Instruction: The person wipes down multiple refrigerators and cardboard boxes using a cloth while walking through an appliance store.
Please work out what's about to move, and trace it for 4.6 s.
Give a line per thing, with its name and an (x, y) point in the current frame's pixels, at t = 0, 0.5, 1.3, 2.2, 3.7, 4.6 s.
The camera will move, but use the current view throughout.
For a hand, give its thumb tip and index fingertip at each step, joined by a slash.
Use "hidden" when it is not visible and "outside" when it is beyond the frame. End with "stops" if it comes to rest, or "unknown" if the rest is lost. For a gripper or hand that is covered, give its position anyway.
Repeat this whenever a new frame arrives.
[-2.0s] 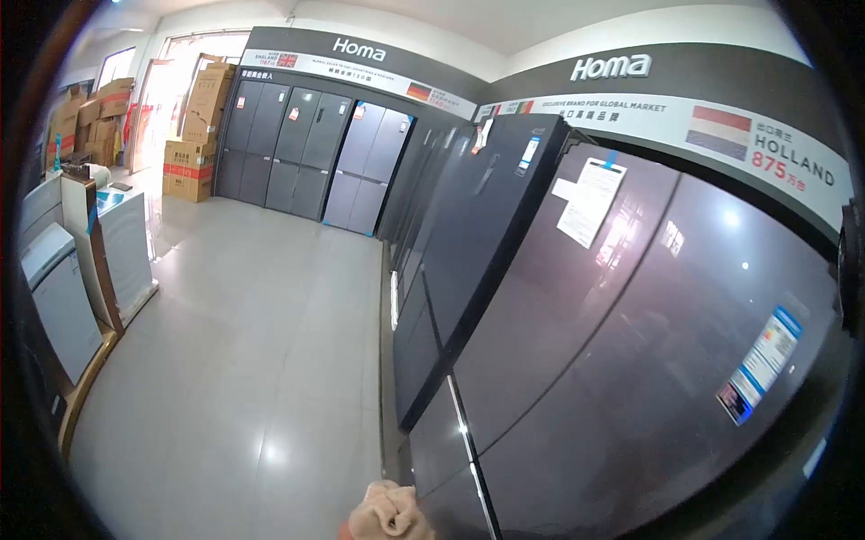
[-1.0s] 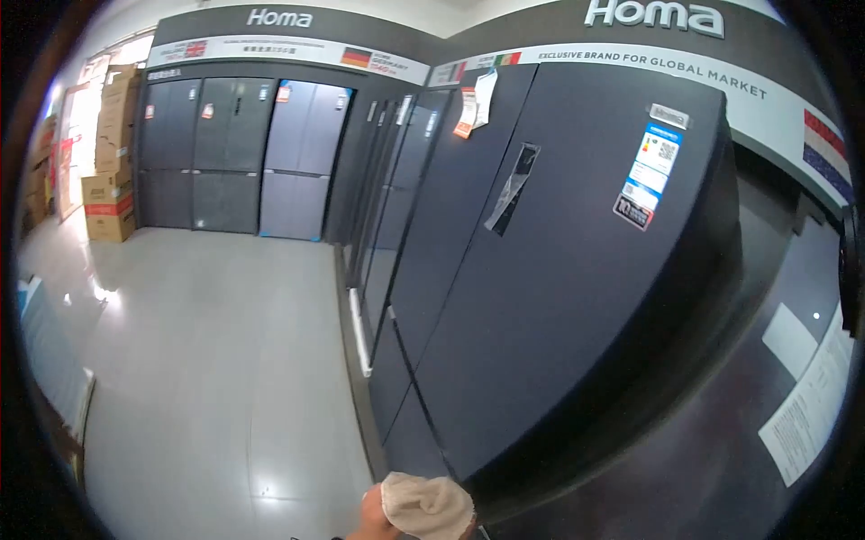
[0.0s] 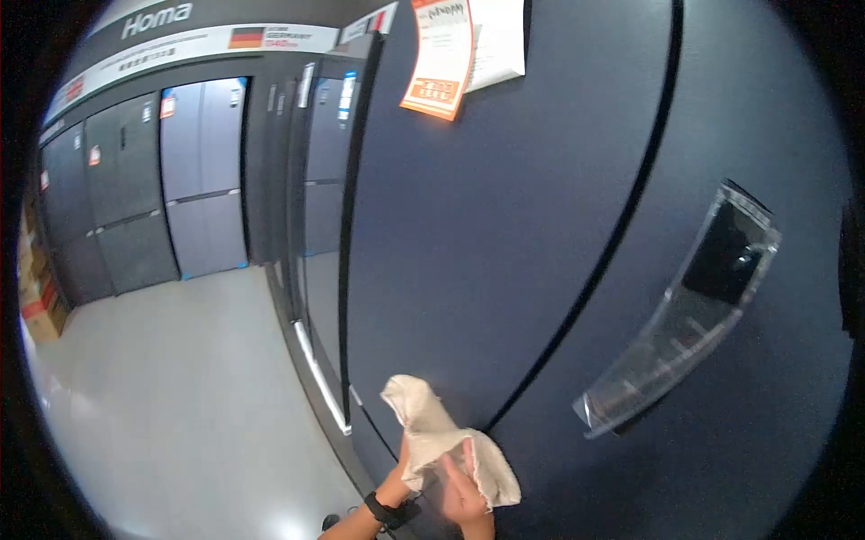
beige cloth: (443, 439) (407, 353) (439, 418) (573, 469) (644, 469) (741, 421)
left hand: (435, 440)/(435, 428) (392, 347)/(398, 328) (439, 413)/(436, 372) (579, 439)/(590, 370) (643, 412)/(666, 344) (712, 381)/(740, 285)
right hand: (454, 475)/(443, 456) (404, 392)/(408, 364) (461, 448)/(469, 450) (605, 530)/(620, 514) (677, 533)/(702, 510) unknown

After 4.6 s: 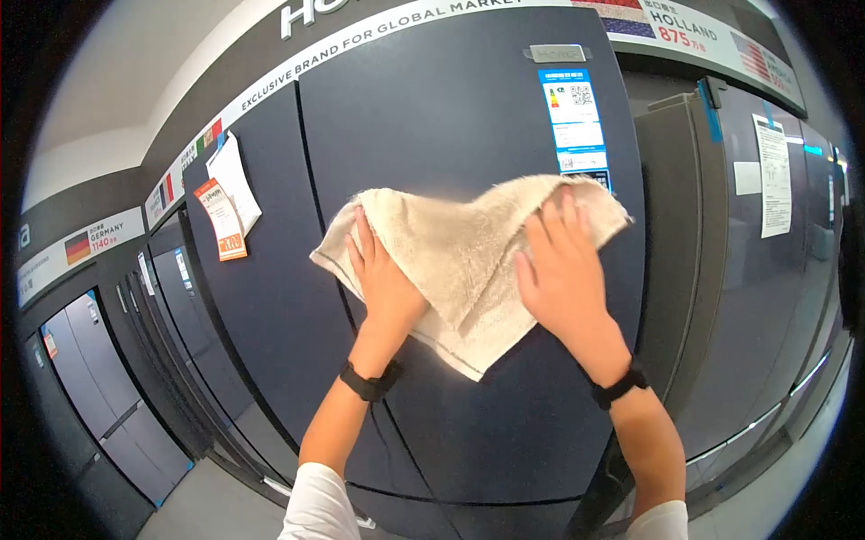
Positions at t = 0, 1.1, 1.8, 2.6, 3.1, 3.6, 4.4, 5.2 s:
beige cloth: (466, 267) (446, 282) (423, 354) (336, 340) (258, 356) (263, 407) (210, 386) (150, 380)
left hand: (444, 267)/(408, 218) (418, 279)/(381, 229) (402, 315)/(378, 278) (325, 338)/(293, 313) (250, 360)/(260, 349) (263, 404)/(267, 397) (210, 393)/(213, 390) (145, 366)/(147, 365)
right hand: (527, 265)/(535, 226) (528, 300)/(529, 255) (484, 384)/(481, 350) (368, 373)/(368, 343) (266, 390)/(260, 366) (265, 425)/(265, 410) unknown

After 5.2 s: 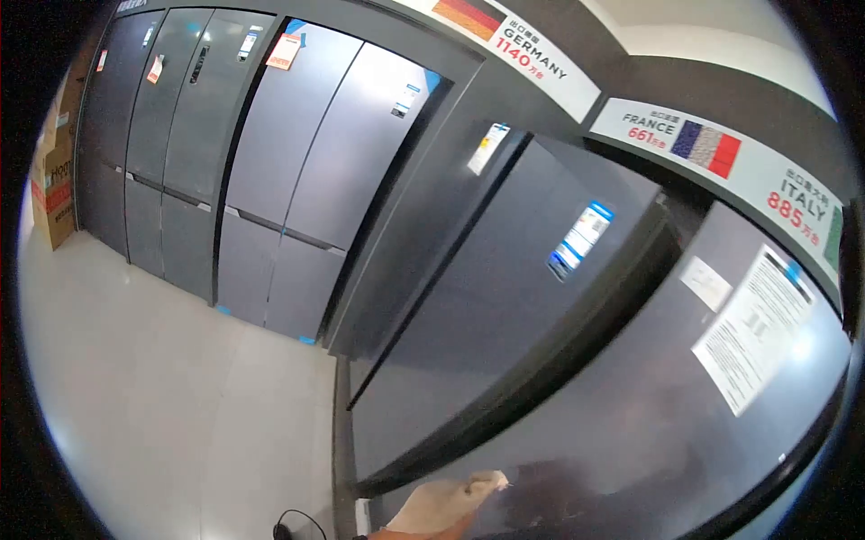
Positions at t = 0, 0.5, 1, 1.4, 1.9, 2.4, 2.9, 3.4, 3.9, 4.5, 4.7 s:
beige cloth: (441, 505) (364, 333) (348, 233) (343, 158) (328, 143) (332, 106) (346, 81) (354, 67) (312, 129) (277, 110) (273, 97)
left hand: (480, 507)/(485, 493) (377, 334)/(374, 331) (361, 233)/(357, 228) (342, 164)/(339, 148) (313, 145)/(313, 139) (326, 105)/(328, 92) (333, 77)/(331, 67) (338, 62)/(340, 51) (301, 128)/(299, 114) (272, 105)/(269, 92) (265, 96)/(263, 88)
right hand: (401, 479)/(427, 456) (357, 306)/(368, 297) (351, 229)/(355, 223) (349, 163)/(359, 158) (342, 144)/(350, 143) (346, 116)/(353, 114) (358, 87)/(364, 79) (370, 71)/(374, 64) (331, 132)/(332, 125) (290, 122)/(293, 118) (278, 107)/(282, 103)

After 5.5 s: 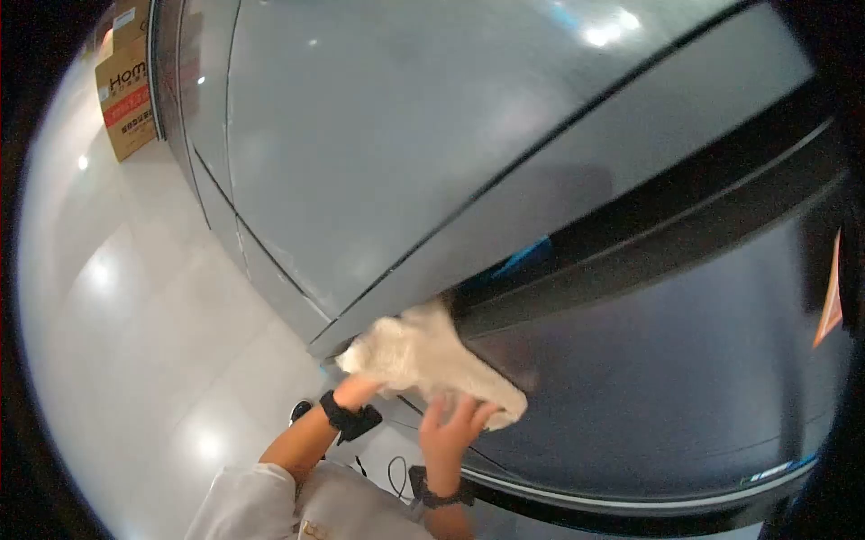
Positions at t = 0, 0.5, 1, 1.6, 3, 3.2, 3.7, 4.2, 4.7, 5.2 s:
beige cloth: (430, 360) (443, 375) (490, 404) (511, 475) (655, 430) (622, 436) (598, 430) (521, 425) (499, 433) (306, 226)
left hand: (443, 365)/(431, 300) (457, 378)/(442, 305) (486, 419)/(481, 362) (501, 471)/(529, 448) (630, 426)/(677, 415) (600, 434)/(641, 424) (604, 425)/(621, 389) (511, 429)/(504, 399) (480, 424)/(471, 396) (313, 227)/(307, 200)
right hand: (442, 399)/(478, 378) (450, 401)/(484, 375) (495, 419)/(532, 401) (532, 476)/(565, 478) (650, 451)/(672, 438) (613, 456)/(631, 442) (592, 449)/(611, 436) (518, 451)/(533, 433) (489, 449)/(487, 415) (302, 259)/(303, 230)

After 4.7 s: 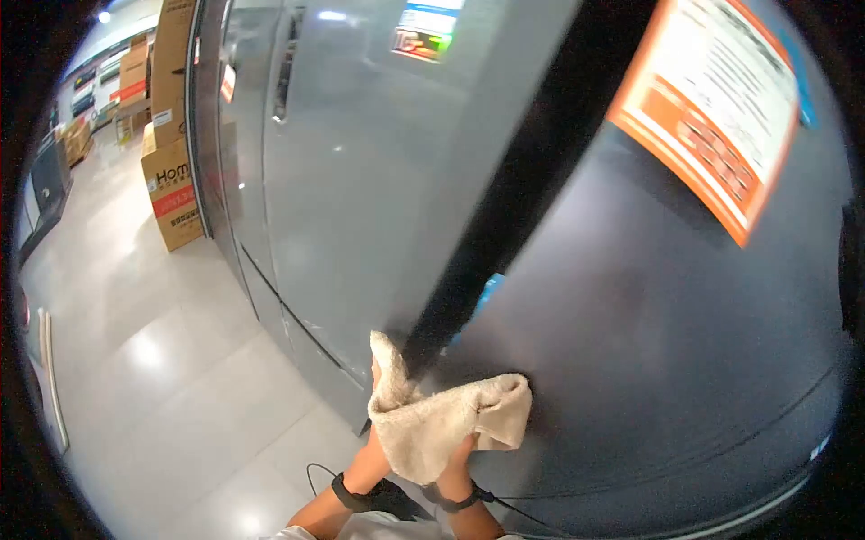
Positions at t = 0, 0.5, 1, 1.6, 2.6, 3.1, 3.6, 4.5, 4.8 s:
beige cloth: (435, 418) (299, 267) (240, 188) (208, 155) (203, 121) (204, 125) (203, 120) (204, 126) (188, 130)
left hand: (413, 405)/(408, 381) (300, 264)/(300, 252) (248, 190)/(249, 183) (205, 166)/(210, 162) (204, 129)/(207, 127) (203, 126)/(206, 123) (202, 112)/(202, 110) (203, 130)/(205, 121) (184, 130)/(187, 125)
right hand: (412, 424)/(420, 399) (293, 284)/(302, 275) (223, 205)/(234, 183) (203, 154)/(210, 147) (197, 120)/(201, 117) (205, 124)/(207, 125) (207, 127)/(211, 126) (200, 132)/(206, 126) (185, 137)/(192, 134)

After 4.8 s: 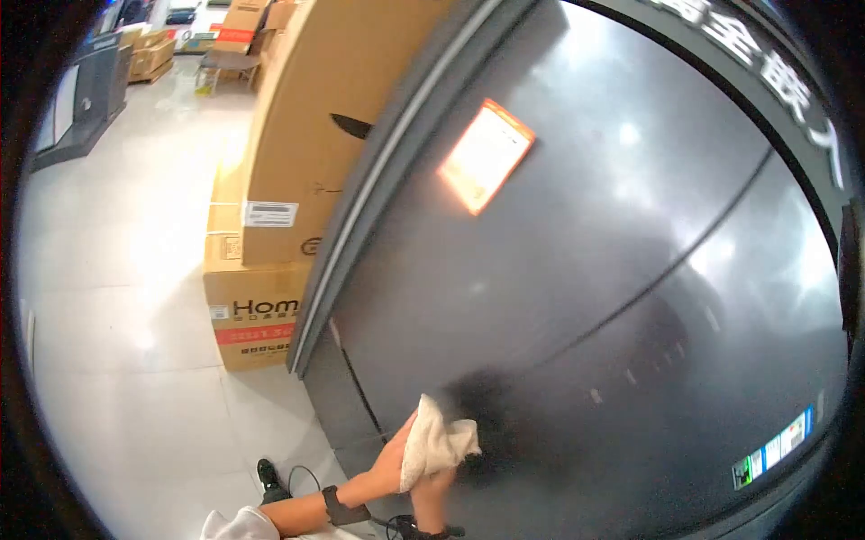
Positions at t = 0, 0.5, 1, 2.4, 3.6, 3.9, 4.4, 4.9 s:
beige cloth: (438, 440) (267, 314) (211, 248) (202, 175) (229, 136) (232, 138) (230, 145) (229, 149)
left hand: (440, 462)/(439, 425) (266, 325)/(259, 293) (206, 253)/(199, 239) (201, 181)/(201, 182) (228, 128)/(230, 128) (230, 135)/(237, 134) (229, 139)/(233, 140) (232, 146)/(234, 145)
right hand: (418, 453)/(436, 437) (285, 336)/(296, 317) (223, 256)/(233, 239) (203, 171)/(212, 178) (220, 143)/(228, 139) (219, 145)/(228, 141) (217, 151)/(228, 151) (224, 155)/(233, 155)

